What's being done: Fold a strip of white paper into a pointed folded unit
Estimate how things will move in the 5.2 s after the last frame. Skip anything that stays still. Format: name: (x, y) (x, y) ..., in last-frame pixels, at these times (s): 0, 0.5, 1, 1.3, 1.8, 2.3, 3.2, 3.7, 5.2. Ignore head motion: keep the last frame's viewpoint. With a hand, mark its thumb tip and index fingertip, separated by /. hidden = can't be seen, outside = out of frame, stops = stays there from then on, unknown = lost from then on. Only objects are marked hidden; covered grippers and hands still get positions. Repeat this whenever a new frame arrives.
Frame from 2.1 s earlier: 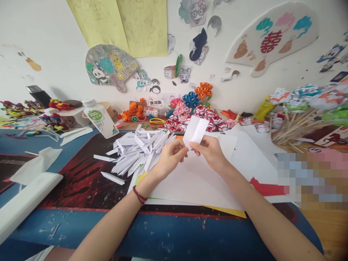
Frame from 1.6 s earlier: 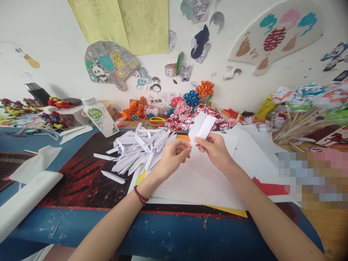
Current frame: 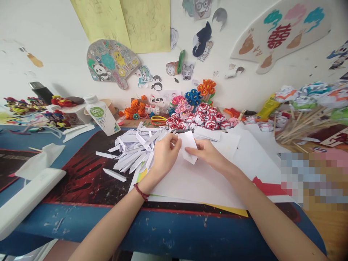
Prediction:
white paper strip: (189, 146) (188, 148) (189, 147) (189, 147) (190, 150) (191, 149) (192, 150) (192, 151) (194, 152)
left hand: (179, 140)/(179, 144) (176, 142)/(177, 146) (179, 135)/(182, 140) (183, 136)/(183, 140) (185, 139)/(181, 145) stops
right hand: (186, 148)/(185, 150) (184, 148)/(182, 150) (186, 144)/(191, 153) (186, 145)/(192, 154) (186, 146)/(193, 155) (187, 146)/(192, 154) (186, 147)/(192, 155) (186, 148)/(195, 155) (188, 147)/(186, 151)

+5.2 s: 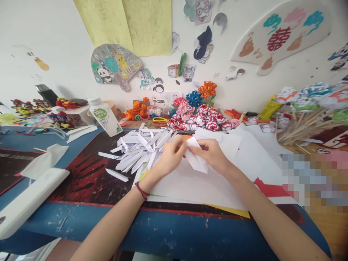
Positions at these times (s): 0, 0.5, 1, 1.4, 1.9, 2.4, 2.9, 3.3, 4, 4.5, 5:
white paper strip: (196, 153) (198, 147) (198, 146) (197, 146) (197, 149) (193, 148) (192, 138) (190, 135) (195, 135) (195, 135) (190, 134)
left hand: (188, 142)/(185, 150) (189, 147)/(187, 153) (192, 143)/(189, 151) (191, 144)/(188, 152) (192, 144)/(187, 150) (185, 140)/(185, 142) (184, 141)/(180, 144) (192, 146)/(190, 150) (191, 151)/(189, 141) (188, 150)/(194, 146) (186, 149)/(192, 145)
right hand: (190, 147)/(187, 152) (194, 141)/(200, 150) (194, 142)/(196, 150) (194, 142)/(196, 149) (193, 142)/(195, 152) (188, 152)/(193, 157) (198, 138)/(196, 134) (193, 143)/(191, 142) (194, 141)/(198, 149) stops

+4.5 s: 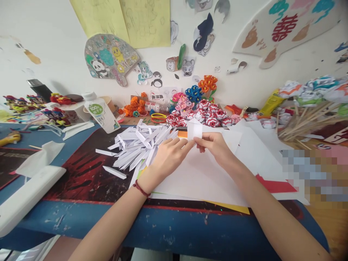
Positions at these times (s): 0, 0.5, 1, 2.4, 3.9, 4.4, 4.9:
left hand: (187, 147)/(194, 143) (185, 146)/(191, 141) (186, 146)/(189, 147) (187, 141)/(188, 143) (186, 139)/(183, 132) (188, 138)/(184, 145) (190, 138)/(185, 144)
right hand: (193, 136)/(198, 146) (194, 136)/(195, 145) (193, 138)/(199, 146) (190, 145)/(189, 144) (190, 144)/(188, 144) stops

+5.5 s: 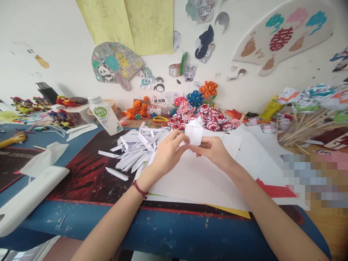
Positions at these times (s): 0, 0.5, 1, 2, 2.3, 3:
left hand: (189, 145)/(188, 144) (188, 144)/(187, 145) (187, 144)/(186, 146) (189, 142)/(186, 147) (189, 143)/(185, 148) (197, 146)/(190, 152)
right hand: (191, 149)/(189, 147) (191, 148)/(190, 148) (190, 148)/(189, 149) (192, 147)/(191, 146) (193, 145)/(192, 146) (195, 141)/(195, 146)

